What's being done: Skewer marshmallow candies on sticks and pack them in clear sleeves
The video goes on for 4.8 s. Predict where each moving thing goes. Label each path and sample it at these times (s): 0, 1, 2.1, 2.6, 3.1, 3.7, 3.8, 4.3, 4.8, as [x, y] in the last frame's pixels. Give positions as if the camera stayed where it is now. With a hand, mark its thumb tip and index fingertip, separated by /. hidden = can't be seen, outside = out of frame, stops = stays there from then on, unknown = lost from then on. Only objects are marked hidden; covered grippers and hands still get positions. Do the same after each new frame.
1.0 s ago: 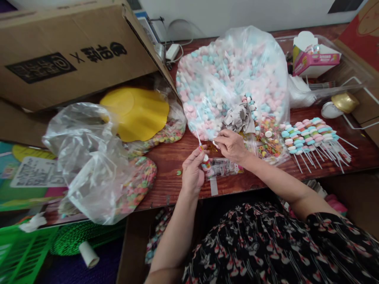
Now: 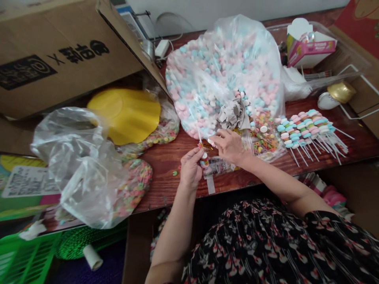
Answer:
marshmallow skewer in clear printed sleeve: [204, 159] [212, 174] [224, 169] [231, 199] [226, 165] [218, 160] [198, 186] [202, 197] [163, 238]
gold twist tie: hidden [230, 141] [234, 163] hidden hidden hidden hidden hidden hidden
left hand: [205, 150]/[205, 149] [219, 159]/[219, 158] [235, 169]/[237, 171] [244, 203]/[242, 204] [238, 178]/[235, 174] [218, 177]/[226, 156] [219, 193]/[223, 169] [204, 205]/[205, 186] [154, 245]/[160, 239]
right hand: [218, 143]/[210, 140] [233, 145]/[231, 148] [236, 169]/[236, 170] [249, 199]/[246, 197] [242, 171]/[243, 173] [222, 170]/[221, 174] [214, 184]/[212, 182] [202, 188]/[206, 190] [216, 198]/[213, 198]

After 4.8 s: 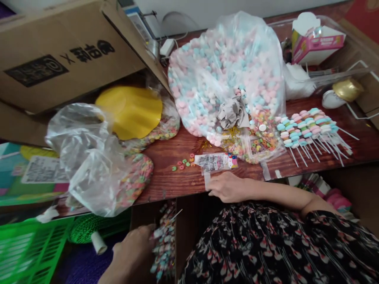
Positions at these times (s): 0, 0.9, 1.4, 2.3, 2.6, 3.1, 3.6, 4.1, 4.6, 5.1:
pastel marshmallow skewer: hidden [286, 132] [288, 131] [251, 154] [248, 155] [242, 155] [239, 158] [235, 161] [230, 160] [228, 164]
clear printed candy sleeve: [216, 162] [216, 162] [216, 162] [216, 160] [216, 162] [216, 161] [216, 161] [218, 161] [220, 162] [223, 166]
left hand: [152, 236]/[158, 231] [220, 165]/[223, 165] [220, 160]/[221, 162] [218, 161]/[218, 167] [217, 163]/[220, 163] [217, 162]/[216, 165] [218, 164]/[218, 166] [218, 165]/[218, 167] [221, 169]/[220, 154] [234, 170]/[230, 168]
right hand: [211, 194]/[208, 194] [298, 141]/[295, 143] [298, 147]/[295, 148] [272, 163]/[268, 161] [268, 162]/[265, 161] [263, 162]/[258, 160] [261, 157]/[258, 159] [256, 157]/[256, 162] [248, 158]/[248, 161] [248, 161]/[247, 164]

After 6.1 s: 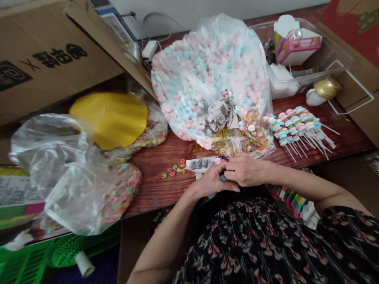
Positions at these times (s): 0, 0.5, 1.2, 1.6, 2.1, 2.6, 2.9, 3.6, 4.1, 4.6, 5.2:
pastel marshmallow skewer: [223, 177] [218, 177] [215, 194] [221, 182] [222, 182] [219, 189] [218, 187] [214, 183] [210, 174] [213, 183] [204, 197]
clear printed candy sleeve: [221, 179] [217, 178] [215, 194] [221, 183] [221, 183] [218, 190] [217, 187] [214, 183] [210, 174] [213, 183] [204, 197]
left hand: [238, 191]/[238, 172] [233, 184]/[230, 177] [229, 209]/[221, 199] [232, 196]/[233, 184] [234, 191]/[229, 180] [229, 212]/[219, 198] [230, 207]/[225, 194] [219, 169]/[221, 173] [202, 162]/[206, 157] [208, 169]/[212, 166] [212, 181]/[214, 187]
right hand: [228, 180]/[232, 177] [226, 174]/[227, 174] [233, 174]/[233, 177] [235, 174]/[235, 175] [234, 176]/[238, 177] [233, 181]/[235, 181] [229, 188]/[232, 187] [223, 161]/[219, 167] [209, 163]/[209, 166] [210, 167]/[207, 170] [218, 173]/[215, 175]

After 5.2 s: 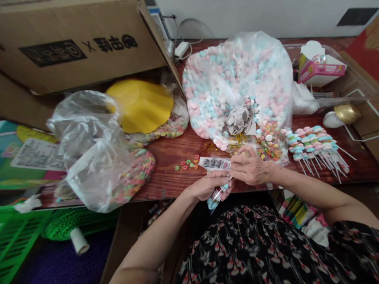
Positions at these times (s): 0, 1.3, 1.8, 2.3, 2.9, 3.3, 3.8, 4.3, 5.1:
pastel marshmallow skewer: [220, 194] [201, 193] [201, 185] [208, 182] [214, 160] [212, 173] [223, 167] [228, 170] [227, 171]
clear printed candy sleeve: [220, 194] [201, 193] [201, 185] [208, 182] [214, 160] [212, 173] [223, 167] [228, 170] [227, 171]
gold twist tie: hidden hidden hidden [229, 146] [230, 145] [231, 145] [233, 144] [234, 153] [232, 153]
left hand: [231, 180]/[230, 187] [205, 179]/[206, 181] [203, 169]/[204, 172] [208, 166]/[210, 168] [213, 145]/[214, 147] [211, 156]/[212, 158] [224, 153]/[224, 152] [234, 158]/[232, 157] [229, 155]/[228, 155]
right hand: [235, 173]/[231, 175] [222, 155]/[223, 159] [231, 152]/[228, 154] [234, 140]/[232, 143] [244, 150]/[242, 152] [237, 157]/[236, 158] [239, 149]/[238, 152] [245, 161]/[228, 149] [240, 158]/[237, 162]

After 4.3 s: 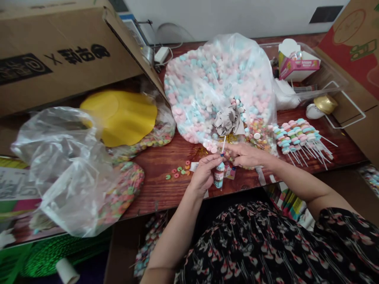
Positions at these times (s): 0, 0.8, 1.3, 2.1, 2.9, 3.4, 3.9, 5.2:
pastel marshmallow skewer: [219, 174] [218, 174] [217, 176] [222, 196] [220, 202] [222, 166] [222, 163] hidden
clear printed candy sleeve: [219, 174] [218, 174] [217, 176] [222, 196] [220, 202] [222, 166] [222, 163] hidden
left hand: [223, 161]/[222, 159] [218, 159]/[219, 158] [220, 164]/[220, 163] [232, 188]/[233, 191] [238, 212]/[236, 210] [228, 171]/[223, 171] [233, 171]/[227, 147] [217, 170]/[219, 169]
right hand: [236, 162]/[217, 152] [230, 159]/[228, 164] [223, 159]/[215, 163] [237, 186]/[238, 188] [245, 209]/[243, 203] [233, 169]/[235, 170] [230, 165]/[228, 169] [295, 154]/[290, 152]

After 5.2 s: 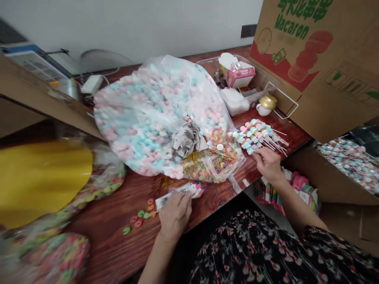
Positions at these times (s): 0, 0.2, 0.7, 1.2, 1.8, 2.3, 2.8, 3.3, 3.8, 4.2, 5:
pastel marshmallow skewer: hidden hidden [265, 133] [267, 133] [208, 177] [211, 180] [213, 180] [213, 188] [214, 177] [212, 181] [208, 187]
right hand: [256, 155]/[252, 155] [266, 144]/[266, 142] [270, 140]/[271, 137] [275, 136]/[275, 138] [231, 171]/[227, 174] [232, 175]/[229, 177] [237, 178]/[232, 178] [232, 178]/[230, 181] [238, 173]/[233, 174] [234, 179]/[229, 180] [231, 180]/[223, 182]

